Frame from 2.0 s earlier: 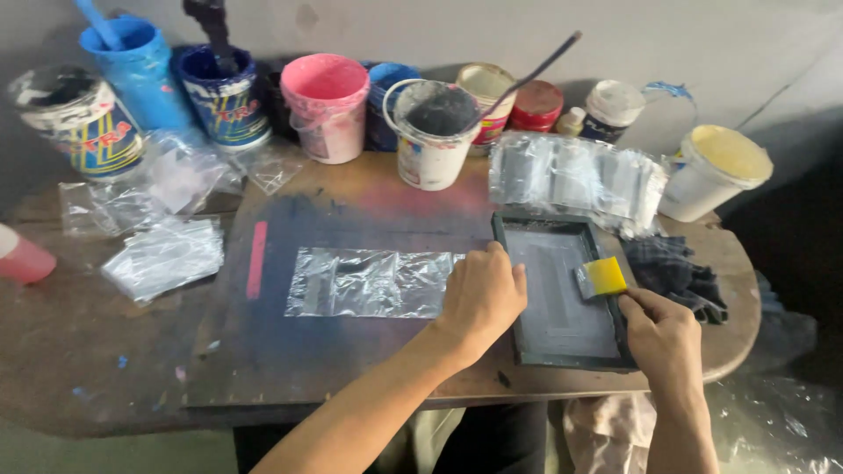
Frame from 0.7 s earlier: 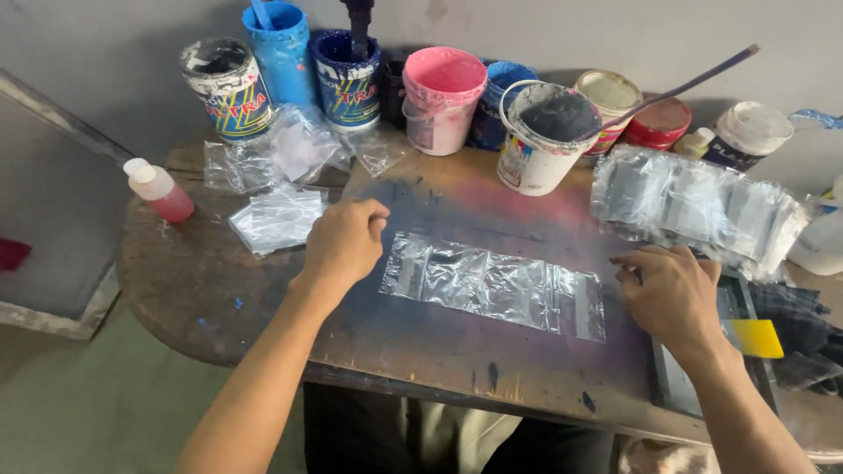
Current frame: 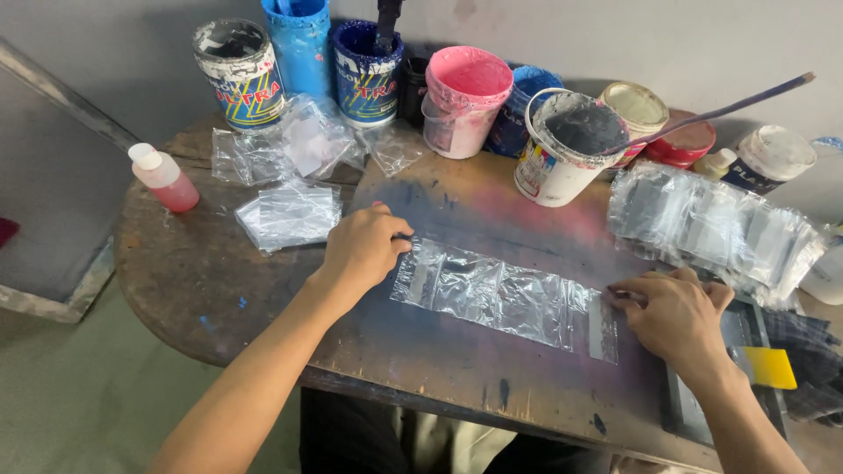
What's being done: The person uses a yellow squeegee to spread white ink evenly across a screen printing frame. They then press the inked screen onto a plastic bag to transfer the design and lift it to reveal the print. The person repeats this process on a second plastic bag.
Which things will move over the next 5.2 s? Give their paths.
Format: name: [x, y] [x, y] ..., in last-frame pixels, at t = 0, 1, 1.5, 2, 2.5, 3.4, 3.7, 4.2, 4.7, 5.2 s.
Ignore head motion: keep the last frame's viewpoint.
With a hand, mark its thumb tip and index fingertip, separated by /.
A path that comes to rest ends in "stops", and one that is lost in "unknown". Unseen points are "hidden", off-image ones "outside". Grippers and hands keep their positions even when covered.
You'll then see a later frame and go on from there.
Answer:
clear plastic bag with printed stripes: [503, 298] [507, 294] [562, 258] [742, 237] [751, 226] [740, 231] stops
clear plastic bag: hidden hidden hidden hidden hidden hidden hidden [312, 205] [353, 178] [441, 235]
left hand: [407, 240]/[407, 235] [408, 243]/[407, 242] [451, 207]/[443, 203] [614, 185]/[619, 188] [661, 169]/[669, 164] [619, 201]/[612, 200] [505, 225]/[499, 219] [308, 238]/[275, 222] [313, 243]/[282, 231] [355, 243]/[330, 218]
right hand: [627, 298]/[612, 292] [619, 296]/[614, 297] [680, 273]/[686, 254] outside outside [793, 236]/[784, 236] [569, 230]/[559, 221] [340, 221]/[349, 200] [373, 180]/[373, 189] [479, 213]/[485, 217]

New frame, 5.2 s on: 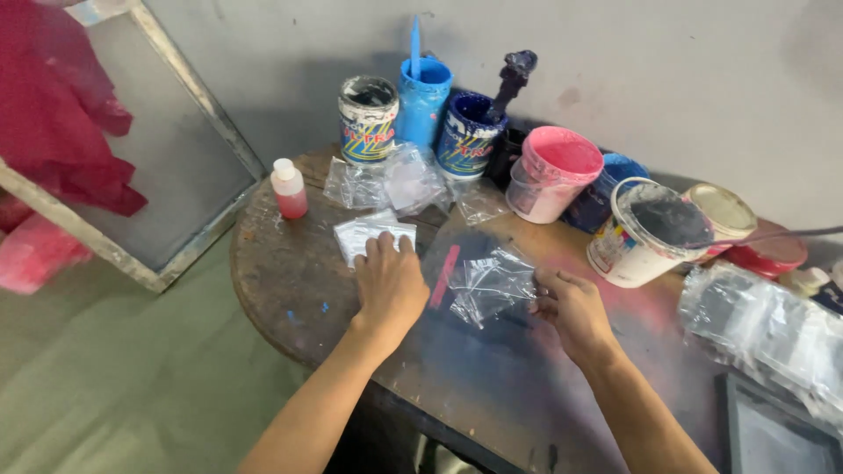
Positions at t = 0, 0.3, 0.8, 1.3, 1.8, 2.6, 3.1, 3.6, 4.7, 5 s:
clear plastic bag: [494, 283] [561, 312] [612, 351] [576, 334] [561, 333] [548, 329] [554, 331] [551, 329] [550, 337] [550, 339]
left hand: [416, 271]/[399, 245] [553, 311]/[514, 301] [604, 317]/[610, 326] [576, 300]/[567, 308] [554, 303]/[497, 304] [535, 307]/[499, 300] [520, 316]/[497, 261] [541, 347]/[514, 286] [556, 351]/[532, 293] [557, 355]/[532, 295]
right hand: [535, 271]/[538, 276] [602, 301]/[594, 310] [742, 330]/[638, 292] [623, 345]/[625, 321] [642, 389]/[629, 356] [652, 365]/[645, 345] [665, 443]/[650, 383] [586, 405]/[618, 360] [582, 389]/[618, 352] [586, 391]/[625, 358]

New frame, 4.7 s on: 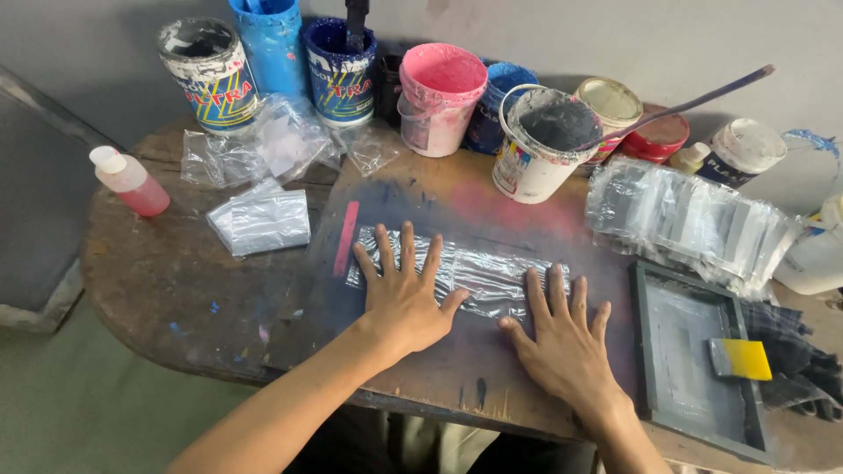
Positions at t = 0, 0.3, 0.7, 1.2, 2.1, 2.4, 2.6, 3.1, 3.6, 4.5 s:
left hand: [466, 288]/[437, 234] [469, 291]/[437, 236] [490, 302]/[463, 252] [487, 340]/[496, 317] [507, 357]/[505, 336] [510, 357]/[505, 345] [512, 365]/[530, 333] [516, 364]/[511, 337] [533, 347]/[517, 319] [650, 335]/[634, 331]
right hand: [501, 316]/[532, 270] [504, 317]/[538, 274] [519, 299]/[536, 254] [475, 308]/[473, 278] [506, 342]/[515, 289] [489, 328]/[497, 312] [508, 314]/[504, 327] [555, 287]/[535, 321] [590, 301]/[584, 296] [787, 399]/[767, 380]

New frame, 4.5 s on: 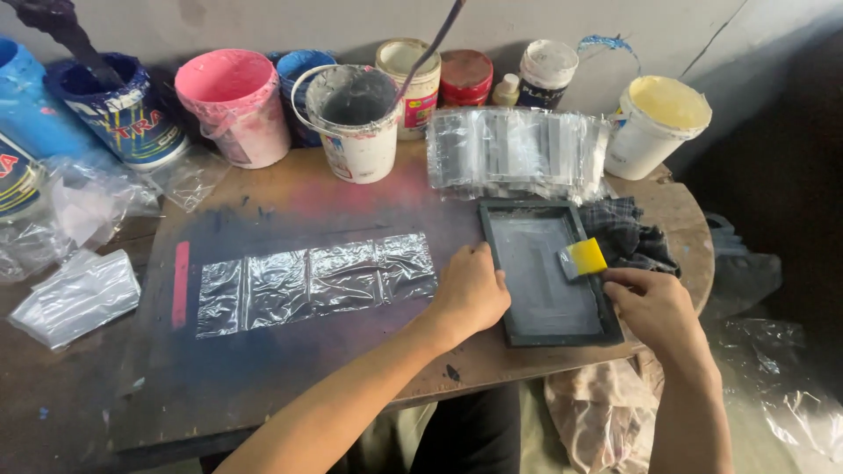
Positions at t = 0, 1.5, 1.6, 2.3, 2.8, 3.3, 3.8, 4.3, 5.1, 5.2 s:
dark screen printing frame: [545, 273] [398, 262] [399, 263] [395, 264] [394, 267] [394, 266] [382, 268] stops
yellow squeegee: [582, 258] [582, 258] [582, 258] [582, 258] [582, 258] [582, 258] [582, 258] [457, 242] [442, 230] [429, 225]
left hand: [498, 272]/[489, 273] [353, 268]/[342, 243] [353, 270]/[343, 244] [351, 271]/[339, 247] [346, 272]/[343, 236] [351, 270]/[346, 237] [346, 275]/[339, 234] [349, 274]/[345, 236] [347, 277]/[346, 244] [348, 277]/[346, 246]
right hand: [612, 286]/[600, 275] [465, 269]/[464, 257] [464, 270]/[464, 258] [464, 271]/[463, 260] [466, 273]/[466, 260] [461, 272]/[460, 258] [459, 263]/[464, 248] [454, 251]/[460, 244] [435, 225]/[448, 219] [421, 219]/[429, 210]

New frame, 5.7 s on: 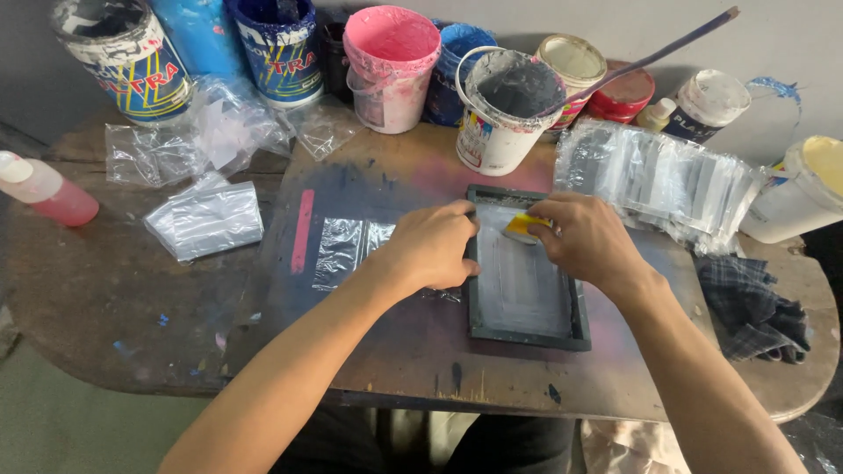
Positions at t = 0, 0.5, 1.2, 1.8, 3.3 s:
yellow squeegee: [526, 228] [520, 253] [542, 237] [506, 256] [522, 268]
right hand: [534, 226]/[531, 213] [531, 254]/[531, 257] [555, 237]/[552, 235] [514, 255]/[515, 257] [535, 268]/[529, 271]

